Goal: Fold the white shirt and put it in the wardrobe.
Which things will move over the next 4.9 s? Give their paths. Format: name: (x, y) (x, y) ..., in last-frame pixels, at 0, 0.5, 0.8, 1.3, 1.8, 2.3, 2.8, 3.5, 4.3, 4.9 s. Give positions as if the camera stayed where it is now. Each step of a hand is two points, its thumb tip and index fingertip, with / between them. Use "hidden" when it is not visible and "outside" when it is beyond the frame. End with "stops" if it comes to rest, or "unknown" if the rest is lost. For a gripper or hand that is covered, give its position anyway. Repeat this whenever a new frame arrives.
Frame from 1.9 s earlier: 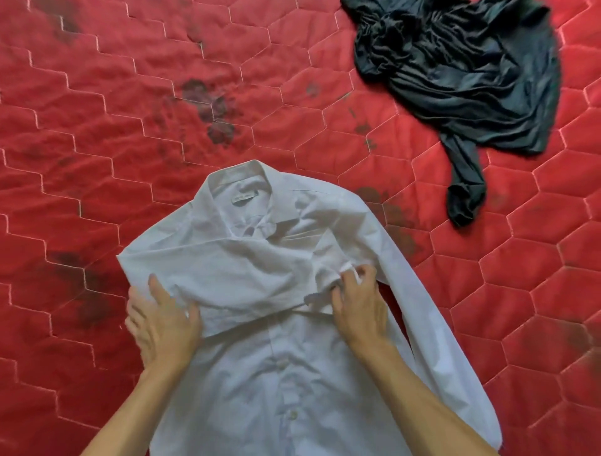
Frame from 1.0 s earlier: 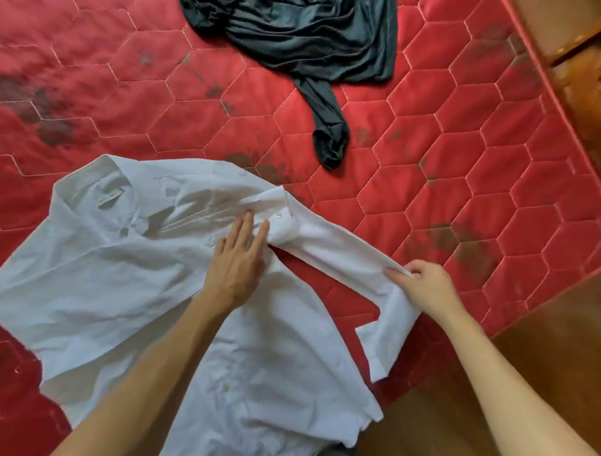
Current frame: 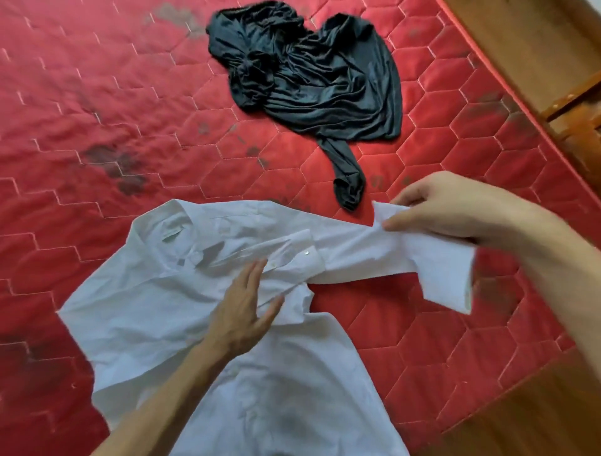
white button-up shirt: (221, 334) (198, 360) (225, 357) (231, 390) outside (196, 311) (201, 306) (203, 329) (167, 344) (133, 367)
left hand: (282, 295)/(264, 258) (119, 348)/(128, 338) (125, 402)/(119, 392) outside outside (25, 315)/(24, 307) (174, 320)/(146, 301) (111, 446)/outside (113, 392)/(108, 403) (104, 399)/(106, 402)
right hand: (382, 226)/(385, 228) (73, 326)/(92, 333) (278, 373)/(278, 362) outside outside/(366, 421) (260, 195)/(280, 188) (274, 288)/(280, 284) (322, 312)/(333, 331) (210, 327)/(205, 317) (169, 382)/(189, 346)

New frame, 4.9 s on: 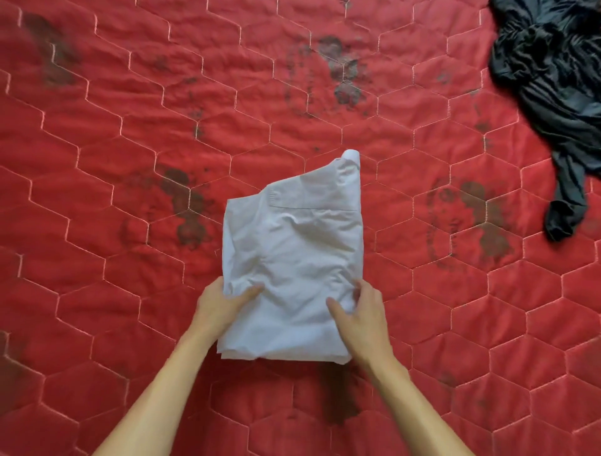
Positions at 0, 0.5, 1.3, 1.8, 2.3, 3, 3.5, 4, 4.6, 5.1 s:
white button-up shirt: (293, 268) (291, 299) (292, 253) (287, 245) (287, 246) (279, 318) hidden hidden hidden hidden
left hand: (261, 283)/(249, 285) (266, 350)/(260, 340) (227, 253)/(247, 251) (296, 260)/(296, 227) (254, 262)/(225, 236) (222, 335)/(215, 325) unknown
right hand: (329, 302)/(350, 279) (346, 356)/(355, 361) (341, 234)/(351, 211) (332, 241)/(349, 209) (330, 222)/(340, 197) (339, 335)/(329, 317) unknown

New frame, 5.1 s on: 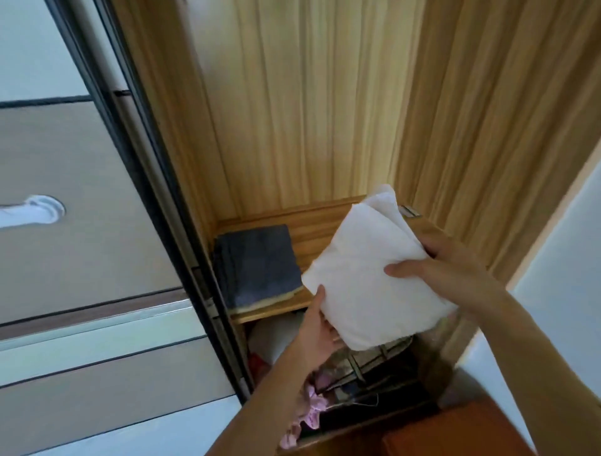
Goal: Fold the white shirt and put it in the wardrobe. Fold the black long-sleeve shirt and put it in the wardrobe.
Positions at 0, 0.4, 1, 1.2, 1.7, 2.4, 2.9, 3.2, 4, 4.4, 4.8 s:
white button-up shirt: (374, 277) (287, 228) (266, 260) (266, 262) (267, 264) (262, 258) (262, 258) hidden hidden hidden hidden
left hand: (329, 285)/(343, 295) (276, 261)/(274, 264) (261, 261)/(250, 271) (272, 259)/(259, 240) (263, 249)/(246, 236) (239, 343)/(238, 339) outside outside unknown
right hand: (383, 268)/(384, 249) (299, 202)/(296, 192) (251, 230)/(246, 223) (257, 237)/(248, 221) (270, 239)/(273, 226) (263, 311)/(268, 318) outside outside unknown

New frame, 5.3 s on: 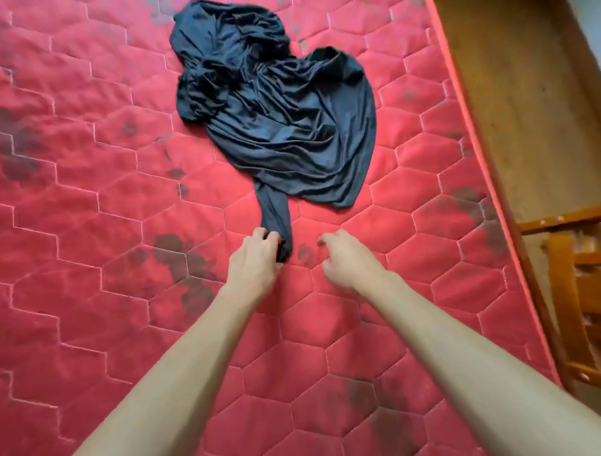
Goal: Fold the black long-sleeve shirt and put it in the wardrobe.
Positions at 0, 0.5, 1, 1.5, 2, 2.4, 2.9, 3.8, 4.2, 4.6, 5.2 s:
black long-sleeve shirt: (277, 113) (251, 135) (242, 332) (165, 442) hidden hidden hidden hidden hidden hidden hidden
left hand: (276, 261)/(274, 242) (105, 354)/(103, 341) (195, 308)/(177, 303) (6, 374)/outside unknown
right hand: (330, 259)/(323, 243) (299, 273)/(307, 268) (231, 352)/(221, 318) (222, 338)/(250, 323) unknown

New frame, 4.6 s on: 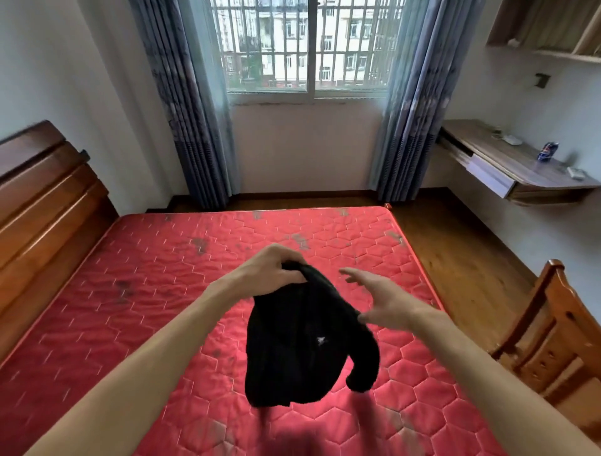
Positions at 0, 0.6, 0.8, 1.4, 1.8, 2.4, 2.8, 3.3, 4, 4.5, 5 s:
black long-sleeve shirt: (300, 338) (275, 340) (282, 315) (300, 350) (286, 369) (288, 375) (289, 381) (286, 386) (284, 402) (282, 415) (285, 427)
left hand: (307, 276)/(310, 280) (233, 309)/(226, 305) (200, 292)/(205, 285) (181, 381)/(192, 366) (216, 351)/(215, 349) (238, 314)/(237, 312) (250, 410)/(245, 405) (238, 453)/(235, 450) outside outside outside
right hand: (358, 323)/(339, 274) (334, 256)/(317, 248) (356, 243)/(343, 238) (394, 329)/(390, 342) (344, 317)/(354, 328) (327, 309)/(329, 306) (317, 407)/(318, 400) (337, 455)/outside outside outside outside

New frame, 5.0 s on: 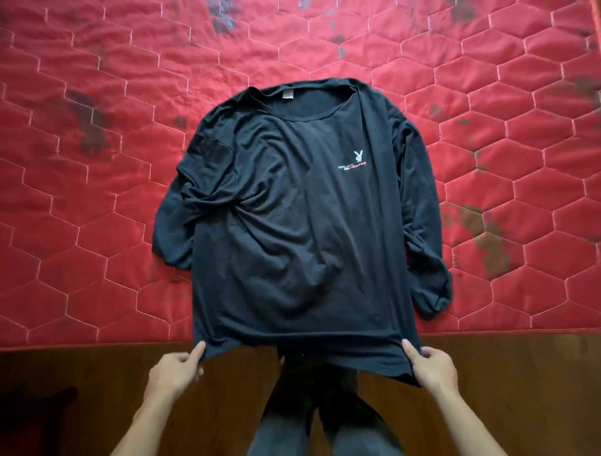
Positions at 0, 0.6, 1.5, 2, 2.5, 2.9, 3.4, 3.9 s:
black long-sleeve shirt: (300, 226) (304, 222) (229, 165) (187, 145) (180, 131) (220, 138) (301, 205) (316, 208)
left hand: (201, 341)/(198, 377) (179, 231)/(173, 230) (47, 217)/(69, 212) (4, 151)/(35, 161) outside (139, 160)/(133, 120) (219, 169)/(218, 152) (337, 166)/(333, 148)
right hand: (406, 341)/(409, 362) (248, 229)/(246, 233) (187, 154)/(178, 141) (147, 121)/(144, 112) outside/(1, 108) (97, 38)/(85, 43) (382, 168)/(380, 175) (409, 230)/(420, 234)

